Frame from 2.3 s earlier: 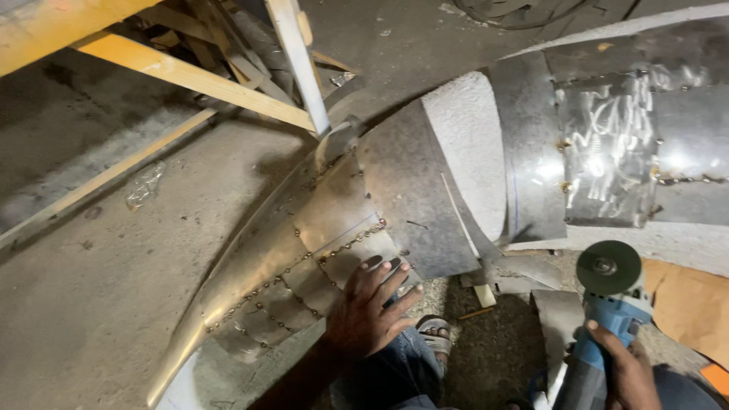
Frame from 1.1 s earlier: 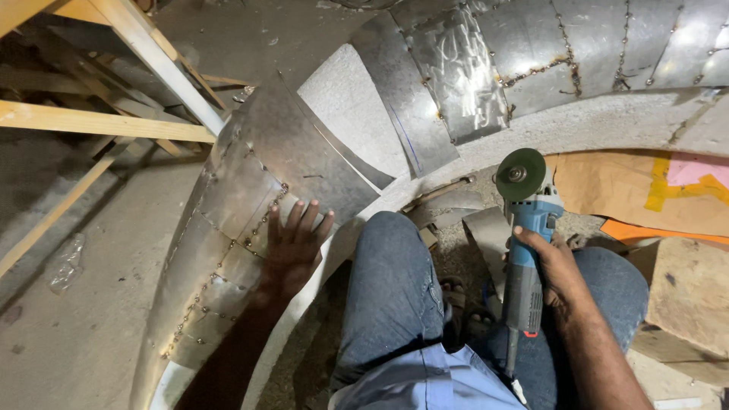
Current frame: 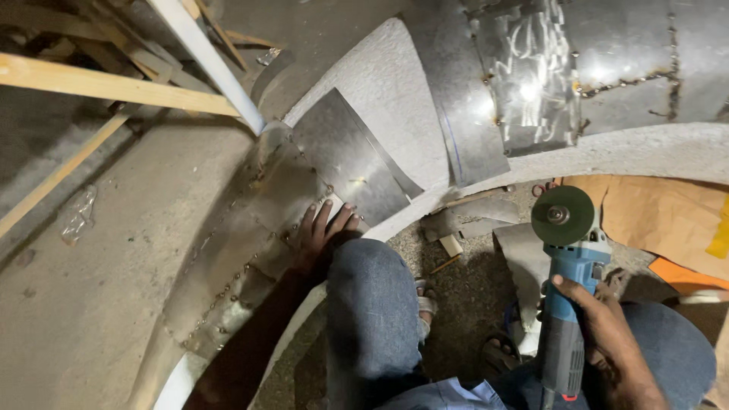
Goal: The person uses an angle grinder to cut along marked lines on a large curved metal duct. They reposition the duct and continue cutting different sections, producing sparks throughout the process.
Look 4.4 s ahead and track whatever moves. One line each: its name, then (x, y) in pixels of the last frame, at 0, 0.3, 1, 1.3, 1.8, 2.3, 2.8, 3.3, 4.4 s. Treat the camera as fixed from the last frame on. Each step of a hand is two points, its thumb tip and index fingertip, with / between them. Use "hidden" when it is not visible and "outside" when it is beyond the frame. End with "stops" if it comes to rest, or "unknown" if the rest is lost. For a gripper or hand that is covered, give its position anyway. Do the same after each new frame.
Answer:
blue angle grinder: (567, 294) (550, 283) (553, 278) (557, 282) (544, 274) (472, 219) (421, 176) (422, 175) (457, 239)
curved welded metal duct section: (268, 228) (257, 216) (268, 215) (275, 211) (231, 241) (239, 248) (239, 256) (246, 256) (236, 250)
thin sheet metal strip: (393, 169) (359, 145) (365, 159) (366, 162) (383, 182) (381, 171) (379, 174) (384, 176) hidden
left hand: (351, 244)/(353, 218) (330, 235)/(330, 205) (278, 106)/(276, 118) (282, 108)/(278, 98) (291, 115)/(293, 134) (289, 107)/(295, 131) (282, 104)/(293, 133) (286, 100)/(292, 133) (329, 132)/(329, 152)
right hand: (561, 280)/(556, 287) (544, 269)/(547, 273) (544, 273)/(551, 277) (549, 276)/(557, 283) (531, 264)/(552, 267) (452, 216)/(483, 202) (398, 174)/(422, 156) (397, 175)/(428, 149) (439, 240)/(473, 210)

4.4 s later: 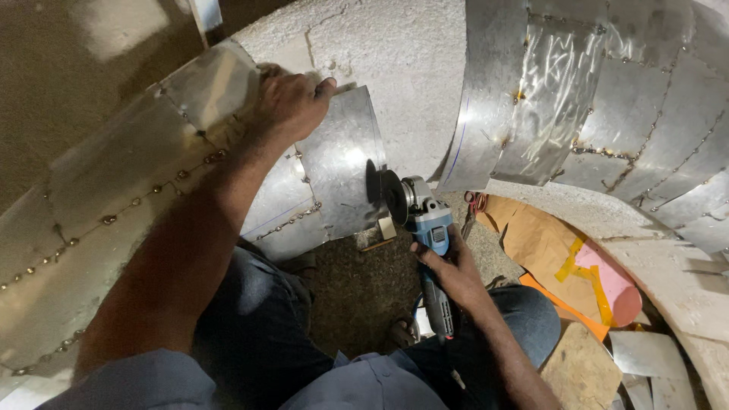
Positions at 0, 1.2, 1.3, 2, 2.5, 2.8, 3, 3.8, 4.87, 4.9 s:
blue angle grinder: (429, 248) (427, 238) (428, 239) (416, 243) (424, 228) (425, 227) (426, 225) (428, 221) stops
curved welded metal duct section: (154, 194) (149, 197) (145, 199) (174, 177) (152, 198) (150, 201) (150, 201) (149, 205) stops
left hand: (332, 80)/(316, 101) (320, 91)/(305, 119) (324, 88)/(308, 116) (320, 92)/(309, 111) (326, 88)/(311, 111) stops
right hand: (418, 249)/(447, 221) (413, 240)/(431, 211) (412, 241)/(428, 211) (402, 245)/(421, 212) (411, 234)/(422, 207) (415, 235)/(423, 209) (417, 234)/(433, 200) (415, 227)/(425, 204) (418, 224)/(428, 197) (418, 224)/(427, 197)

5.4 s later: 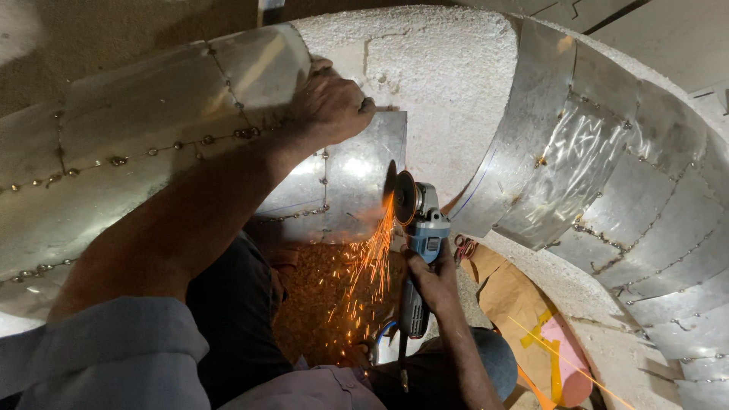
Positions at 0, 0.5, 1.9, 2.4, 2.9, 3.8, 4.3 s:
blue angle grinder: (424, 252) (425, 247) (507, 384) (433, 289) (421, 260) (412, 256) (419, 252)
curved welded metal duct section: (154, 159) (155, 161) (167, 164) (172, 150) (181, 149) (169, 143) (159, 151)
left hand: (368, 103)/(343, 122) (368, 104)/(344, 121) (385, 113)/(352, 117) (375, 105)/(348, 122) (366, 107)/(344, 122) stops
right hand: (410, 253)/(424, 234) (413, 246)/(435, 227) (513, 372)/(499, 361) (419, 284)/(449, 267) (410, 256)/(432, 236) (400, 253)/(422, 234) (408, 251)/(428, 229)

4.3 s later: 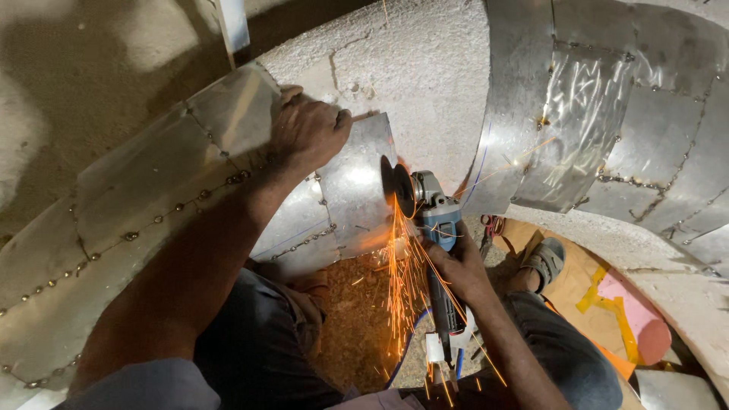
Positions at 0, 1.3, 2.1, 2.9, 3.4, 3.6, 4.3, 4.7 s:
blue angle grinder: (440, 243) (443, 233) (444, 233) (444, 228) (443, 226) (443, 223) (441, 217) (441, 213)
right hand: (428, 245)/(443, 217) (428, 237)/(454, 213) (425, 234)/(459, 211) (427, 228)/(449, 208) (424, 227)/(450, 204) (425, 224)/(451, 201) (424, 218)/(445, 195) (424, 215)/(449, 195)

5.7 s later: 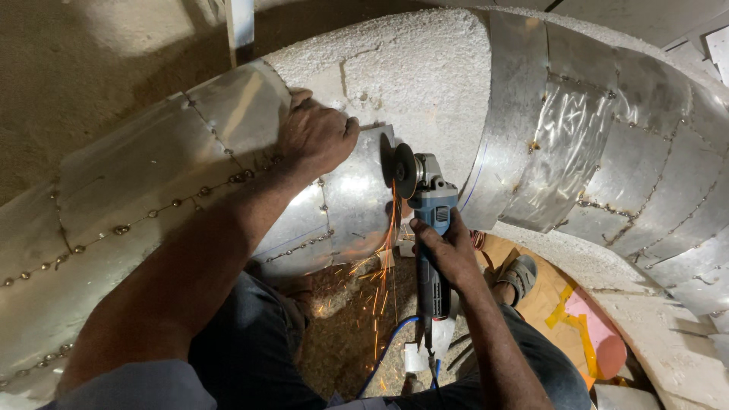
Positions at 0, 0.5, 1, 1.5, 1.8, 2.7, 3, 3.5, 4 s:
blue angle grinder: (433, 224) (433, 223) (432, 223) (432, 219) (432, 217) (430, 211) stops
right hand: (417, 226)/(433, 209) (415, 222)/(437, 203) (415, 222)/(436, 203) (416, 218)/(435, 200) (415, 216)/(437, 197) (415, 210)/(432, 196) (414, 210)/(432, 195) stops

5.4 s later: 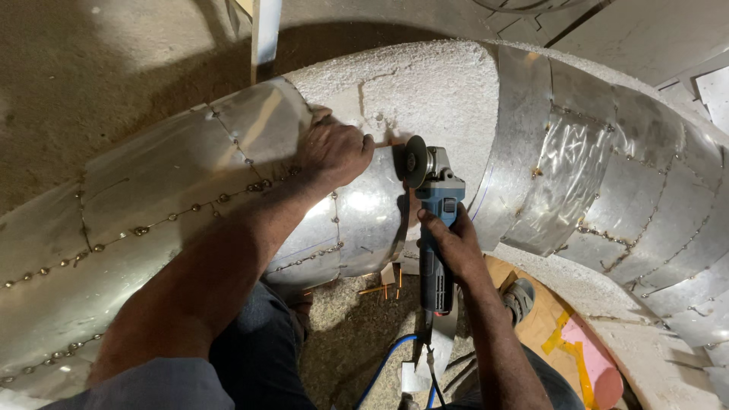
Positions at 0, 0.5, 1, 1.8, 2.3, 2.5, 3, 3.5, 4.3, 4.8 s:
blue angle grinder: (437, 219) (438, 216) (436, 217) (436, 213) (435, 215) (432, 213) (496, 299) (528, 362) stops
curved welded metal duct section: (180, 213) (179, 213) (179, 214) (180, 213) (182, 213) (182, 213) (230, 217) (390, 269) stops
thin sheet metal strip: (402, 225) (402, 223) (401, 225) (402, 223) (404, 223) (404, 221) (398, 229) (391, 236) (376, 238) (421, 302)
left hand: (367, 139)/(351, 157) (369, 140)/(351, 161) (370, 140)/(350, 160) (369, 139)/(351, 156) (368, 140)/(350, 159) (368, 139)/(351, 157) (358, 141)/(335, 164) (370, 134)/(359, 129) (368, 258)/(362, 249) (424, 355)/(428, 350)
right hand: (423, 214)/(439, 204) (423, 212)/(438, 202) (421, 214)/(438, 201) (422, 212)/(438, 198) (418, 210)/(437, 199) (421, 214)/(441, 200) (496, 287)/(495, 280) (532, 349)/(521, 340) (536, 356)/(522, 344) (533, 356)/(518, 350)

